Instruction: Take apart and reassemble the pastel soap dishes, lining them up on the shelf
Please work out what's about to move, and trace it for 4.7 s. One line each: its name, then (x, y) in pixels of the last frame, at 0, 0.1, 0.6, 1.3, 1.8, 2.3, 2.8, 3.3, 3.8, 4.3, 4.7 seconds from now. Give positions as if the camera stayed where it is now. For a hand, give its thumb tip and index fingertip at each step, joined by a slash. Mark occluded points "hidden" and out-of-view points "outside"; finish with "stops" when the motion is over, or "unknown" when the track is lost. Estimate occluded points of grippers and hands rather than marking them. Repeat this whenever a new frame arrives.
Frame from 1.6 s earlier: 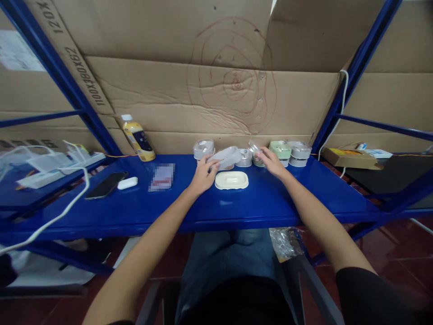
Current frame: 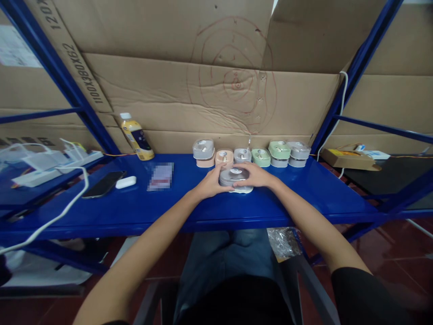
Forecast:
grey soap dish: (233, 178) (233, 178) (235, 180) (250, 149) (256, 147) (255, 145) (261, 148) stops
peach soap dish: (224, 157) (224, 157) (224, 157) (224, 157) (225, 160) (227, 165) (231, 178) (233, 166) (234, 175) stops
clear soap dish lid: (235, 173) (235, 173) (235, 174) (252, 145) hidden hidden hidden hidden hidden hidden hidden
clear soap dish lid: hidden hidden hidden hidden hidden hidden (232, 174) (248, 156) (251, 154) (235, 171) (234, 172)
left hand: (235, 189)/(229, 164) (235, 190)/(230, 164) (234, 192)/(235, 167) (224, 171)/(218, 154) (227, 174)/(228, 158) (233, 181)/(231, 169) (233, 192)/(228, 163) (224, 172)/(227, 170) (228, 180)/(227, 171) (237, 186)/(224, 158) (238, 188)/(225, 158)
right hand: (234, 186)/(230, 168) (234, 187)/(230, 168) (234, 189)/(229, 168) (248, 161)/(254, 142) (247, 148)/(262, 142) (246, 151)/(252, 142) (232, 187)/(228, 165) (249, 157)/(248, 152) (248, 158)/(247, 150) (235, 185)/(227, 167) (235, 188)/(225, 169)

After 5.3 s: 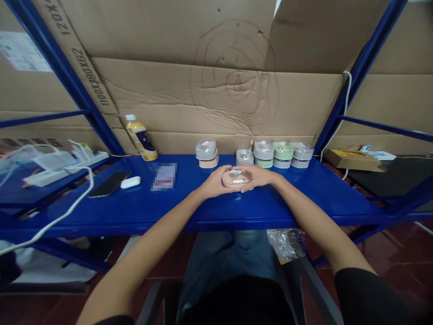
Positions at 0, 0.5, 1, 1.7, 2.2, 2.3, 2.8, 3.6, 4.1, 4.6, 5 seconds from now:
peach soap dish: (235, 179) (234, 177) (228, 169) (233, 157) (228, 157) stops
grey soap dish: (206, 150) (206, 150) (206, 150) (206, 150) (210, 145) (218, 147) (237, 178) (236, 175) (227, 161) (237, 178) (235, 179)
clear soap dish lid: hidden hidden hidden hidden hidden hidden (237, 174) (254, 158) (258, 153) (239, 173) (236, 175)
left hand: (238, 190)/(234, 167) (236, 188)/(232, 169) (230, 180)/(220, 166) (227, 157)/(222, 148) (216, 152)/(203, 141) (220, 158)/(211, 141) (233, 192)/(235, 162) (234, 184)/(236, 177) (225, 171)/(219, 157) (237, 194)/(231, 160) (239, 196)/(235, 165)
right hand: (241, 191)/(231, 169) (240, 188)/(235, 164) (249, 166)/(251, 160) (247, 168)/(248, 165) (246, 165)/(247, 159) (243, 167)/(245, 153) (235, 190)/(231, 167) (247, 166)/(251, 153) (253, 156)/(252, 149) (236, 188)/(231, 165) (234, 192)/(229, 168)

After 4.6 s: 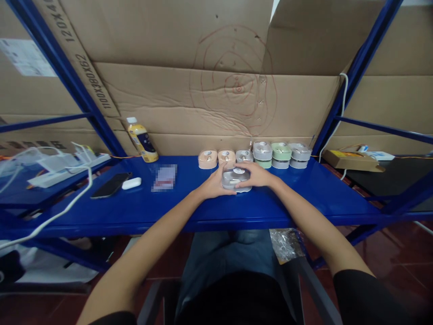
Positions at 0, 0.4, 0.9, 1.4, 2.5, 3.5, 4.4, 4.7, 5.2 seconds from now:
grey soap dish: (235, 179) (234, 180) (233, 180) (234, 180) (243, 147) (245, 151) stops
peach soap dish: (208, 160) (208, 160) (208, 160) (208, 160) (208, 160) (207, 158) (234, 178) (237, 180) (224, 157)
clear soap dish lid: hidden hidden hidden hidden hidden hidden (237, 174) (256, 156) (260, 153)
left hand: (236, 195)/(230, 161) (238, 196)/(234, 166) (235, 195)/(234, 167) (235, 193)/(236, 167) (248, 151)/(235, 142) (217, 163)/(209, 155) (233, 193)/(231, 163) (234, 187)/(237, 182) (219, 166)/(220, 164)
right hand: (235, 188)/(231, 166) (233, 192)/(228, 169) (232, 194)/(227, 170) (236, 191)/(228, 169) (274, 144)/(259, 152) (266, 147)/(256, 159) (236, 187)/(233, 165) (250, 161)/(251, 153) (255, 153)/(254, 148)

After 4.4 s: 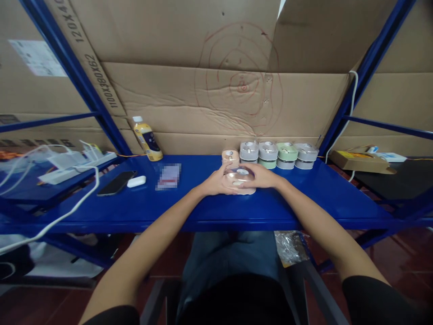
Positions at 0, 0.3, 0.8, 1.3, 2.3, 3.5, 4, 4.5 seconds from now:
grey soap dish: (268, 151) (268, 151) (268, 151) (268, 151) (268, 151) (268, 151) (234, 150) (233, 151)
peach soap dish: (230, 157) (230, 157) (230, 157) (230, 157) (230, 157) (230, 157) (199, 163) (195, 164)
grey soap dish: (249, 151) (249, 151) (249, 151) (249, 151) (249, 151) (249, 151) (215, 151) (214, 150)
peach soap dish: (239, 178) (241, 180) (229, 156) (240, 177) (235, 167) (218, 151) (197, 151) (197, 151)
grey soap dish: (306, 153) (306, 153) (306, 153) (306, 153) (306, 153) hidden (272, 151) (271, 152)
grey soap dish: (304, 165) (304, 165) (304, 165) (304, 165) (304, 165) hidden (272, 163) (270, 161)
green soap dish: (287, 152) (287, 152) (287, 152) (287, 152) (287, 152) (287, 152) (254, 151) (252, 151)
grey soap dish: (250, 160) (250, 160) (250, 160) (250, 160) (250, 160) (250, 160) (216, 164) (214, 164)
green soap dish: (268, 164) (268, 164) (268, 164) (268, 164) (268, 164) (268, 164) (235, 164) (235, 164)
grey soap dish: (286, 164) (286, 164) (286, 164) (286, 164) (286, 164) (286, 164) (253, 164) (251, 164)
clear soap dish lid: (241, 173) (260, 156) (265, 153) (242, 173) (234, 164) hidden hidden hidden
left hand: (237, 193)/(235, 162) (239, 187)/(241, 182) (223, 165)/(224, 163) (241, 189)/(234, 160) (232, 178)/(227, 160) (211, 147)/(212, 148) (189, 148)/(188, 147) (189, 146)/(182, 144)
right hand: (240, 187)/(237, 165) (255, 161)/(256, 153) (260, 153)/(258, 148) (243, 187)/(238, 166) (255, 156)/(250, 151) unknown

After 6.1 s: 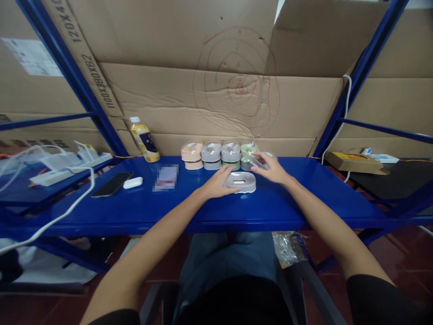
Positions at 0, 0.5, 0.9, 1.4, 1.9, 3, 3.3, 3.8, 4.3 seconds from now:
grey soap dish: (241, 181) (226, 153) (227, 157) (242, 181) (242, 179) (303, 169) (289, 160) (288, 160) (285, 160)
grey soap dish: (267, 158) (267, 158) (267, 158) (267, 158) (267, 158) (267, 158) (267, 158) (267, 160) (266, 174)
clear soap dish lid: (258, 161) (267, 154) (268, 153) (262, 156) (244, 176) (303, 166) hidden hidden hidden
left hand: (241, 190)/(240, 169) (221, 161)/(223, 160) (220, 162)/(221, 164) (241, 189)/(238, 181) (243, 194)/(233, 163) (241, 187)/(237, 170) (240, 187)/(237, 172) stops
right hand: (250, 170)/(251, 156) (260, 157)/(260, 150) (262, 155)/(263, 147) (255, 163)/(256, 153) (241, 189)/(238, 168) (300, 165)/(310, 161) (290, 155)/(302, 155) (270, 160)/(275, 148) (264, 176)/(277, 166)

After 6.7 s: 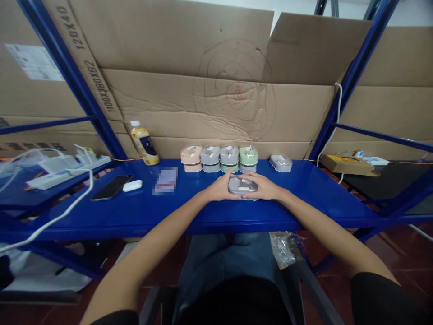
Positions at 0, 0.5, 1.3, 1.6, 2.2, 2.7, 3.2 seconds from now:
grey soap dish: (242, 186) (270, 188) hidden hidden (264, 163) stops
green soap dish: (248, 155) (248, 155) (247, 154) (248, 154) (237, 184) (238, 185) (235, 163)
clear soap dish lid: (244, 182) (271, 185) hidden hidden hidden hidden hidden
clear soap dish lid: hidden hidden hidden hidden (238, 179) (250, 169) (259, 158)
left hand: (241, 201)/(239, 169) (239, 189)/(237, 173) (239, 189)/(237, 176) (239, 189)/(237, 176) (235, 193)/(235, 172) (238, 196)/(236, 166) (227, 167)/(229, 173)
right hand: (243, 199)/(236, 177) (273, 203)/(271, 178) (243, 160)/(256, 149) (243, 157)/(255, 150) (249, 196)/(237, 173) (245, 180)/(243, 164) (256, 161)/(258, 155)

